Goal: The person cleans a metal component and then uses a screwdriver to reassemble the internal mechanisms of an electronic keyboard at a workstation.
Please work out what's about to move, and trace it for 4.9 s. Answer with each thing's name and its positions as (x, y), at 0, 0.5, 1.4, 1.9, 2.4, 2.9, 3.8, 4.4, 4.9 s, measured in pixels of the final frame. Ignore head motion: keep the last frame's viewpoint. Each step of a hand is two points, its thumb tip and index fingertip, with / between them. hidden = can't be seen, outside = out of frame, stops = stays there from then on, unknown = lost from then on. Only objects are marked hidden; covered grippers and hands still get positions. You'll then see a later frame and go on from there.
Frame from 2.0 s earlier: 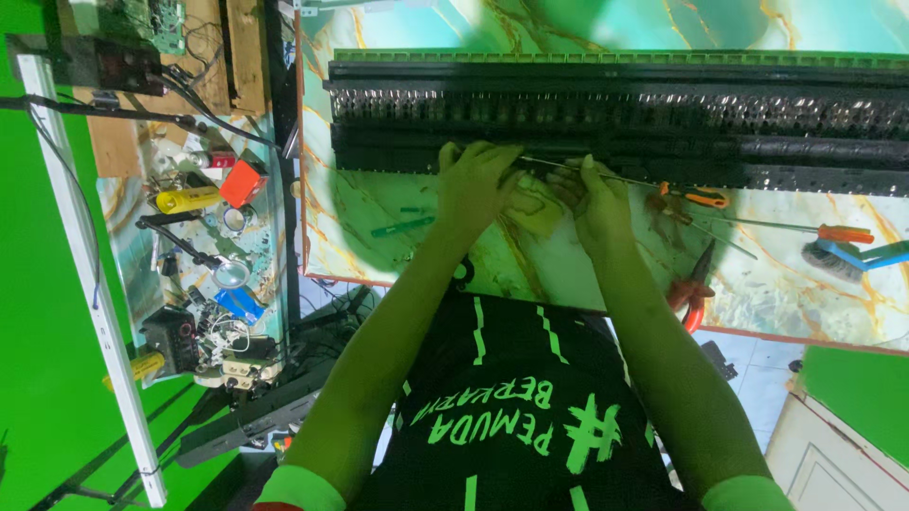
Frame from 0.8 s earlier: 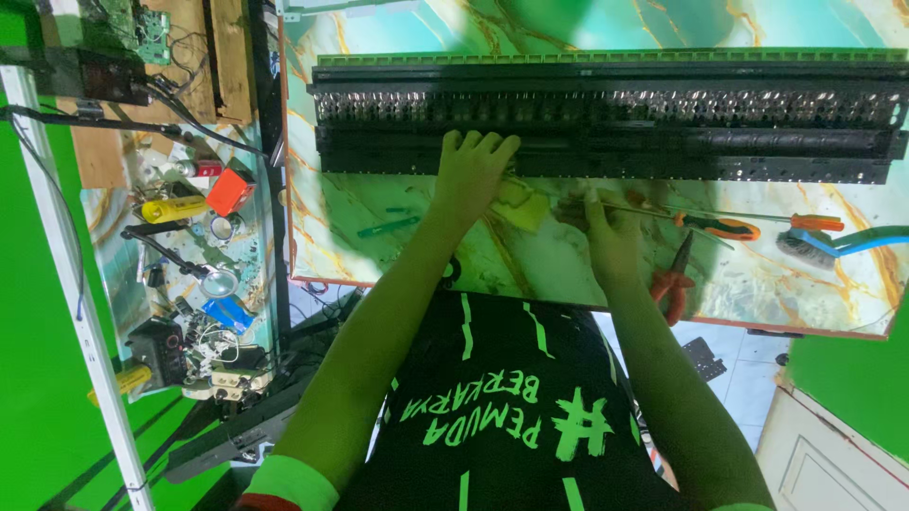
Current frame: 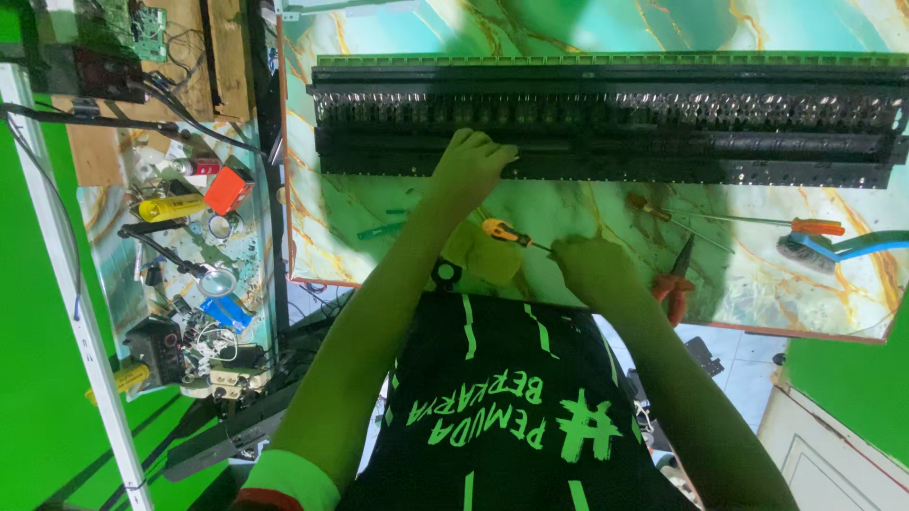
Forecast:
long screwdriver with orange and black handle: (537, 246) (518, 243) (520, 216) stops
yellow sponge: (491, 257) (491, 257) (491, 257) (491, 257) (491, 257) (497, 254) (524, 252) (507, 174) (503, 174)
left hand: (510, 158)/(513, 148) (517, 147)/(513, 148) (505, 182)/(516, 154) (505, 166)/(514, 137) (510, 191)/(514, 172) (507, 239)/(493, 216) (514, 247)/(509, 202) (490, 178)/(498, 144) (503, 199)/(494, 141)
right hand: (560, 260)/(563, 256) (555, 259)/(553, 251) (538, 184)/(528, 162) (536, 177)/(527, 158) (543, 176)/(536, 156) (550, 266)/(535, 247) (540, 283)/(536, 223) (508, 198)/(497, 184) (522, 204)/(509, 187)

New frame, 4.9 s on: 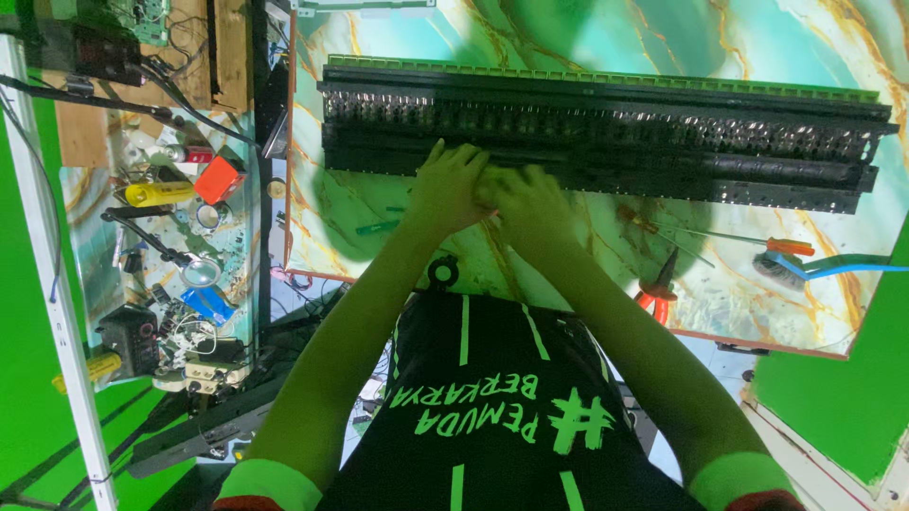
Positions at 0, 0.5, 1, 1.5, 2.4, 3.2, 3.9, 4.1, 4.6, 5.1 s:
yellow sponge: (496, 183) (509, 184) (522, 178) (527, 193) (533, 186) (556, 169) (550, 167) (585, 176) (550, 182) (592, 185)
left hand: (494, 208)/(489, 151) (495, 203)/(488, 150) (507, 197)/(518, 148) (494, 203)/(515, 150) (502, 209)/(514, 150) (498, 195)/(506, 141) (537, 199)/(539, 154) (521, 194)/(532, 152) (511, 197)/(534, 154) (518, 204)/(539, 154)
right hand: (512, 214)/(500, 196) (524, 206)/(520, 184) (518, 203)/(518, 176) (541, 217)/(539, 196) (538, 218)/(548, 213) (562, 203)/(561, 176) (555, 194)/(568, 179) (561, 195)/(584, 177) (554, 197)/(563, 209) (583, 208)/(606, 192)

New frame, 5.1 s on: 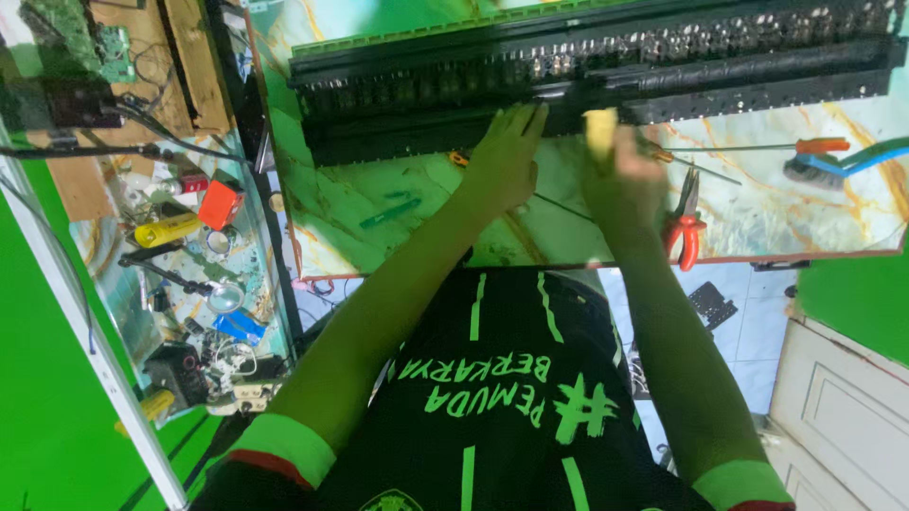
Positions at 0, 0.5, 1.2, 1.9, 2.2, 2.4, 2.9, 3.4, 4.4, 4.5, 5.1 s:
yellow sponge: (601, 133) (563, 145) (564, 134) (598, 139) (556, 153) (645, 114) (576, 136) (574, 142) (584, 134) (586, 153) (598, 127)
left hand: (528, 170)/(540, 113) (523, 172)/(539, 115) (526, 162)/(521, 111) (495, 158)/(514, 112) (503, 165)/(516, 118) (499, 164)/(508, 120) (551, 163)/(541, 122) (538, 156)/(536, 124) (529, 152)/(539, 102) (537, 150)/(537, 91) (549, 150)/(557, 80)
right hand: (595, 161)/(616, 139) (571, 170)/(581, 151) (577, 160)/(590, 139) (600, 156)/(606, 132) (583, 159)/(579, 149) (641, 120)/(658, 115) (573, 153)/(589, 142) (573, 155)/(575, 143) (578, 159)/(585, 144) (586, 166)/(597, 157) (577, 139)/(596, 127)

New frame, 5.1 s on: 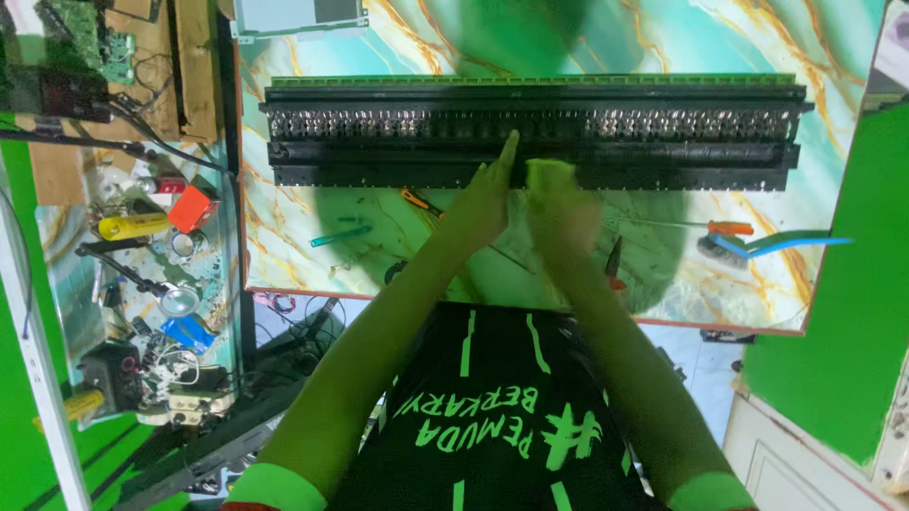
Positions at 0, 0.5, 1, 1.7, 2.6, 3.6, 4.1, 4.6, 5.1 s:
yellow sponge: (548, 179) (558, 187) (509, 185) (483, 183) (519, 190) (515, 197) (472, 193) (508, 197) (470, 192)
left hand: (503, 194)/(513, 133) (522, 203)/(525, 158) (488, 193)/(477, 157) (409, 176)/(407, 159) (439, 190)/(430, 162) (433, 209)/(429, 164) (434, 205)/(431, 161) (433, 205)/(421, 156) (399, 193)/(421, 160)
right hand: (529, 187)/(546, 178) (571, 194)/(561, 181) (523, 203)/(520, 174) (485, 189)/(493, 185) (528, 208)/(523, 187) (509, 222)/(512, 214) (479, 212)/(474, 190) (514, 221)/(511, 200) (483, 219)/(483, 188)

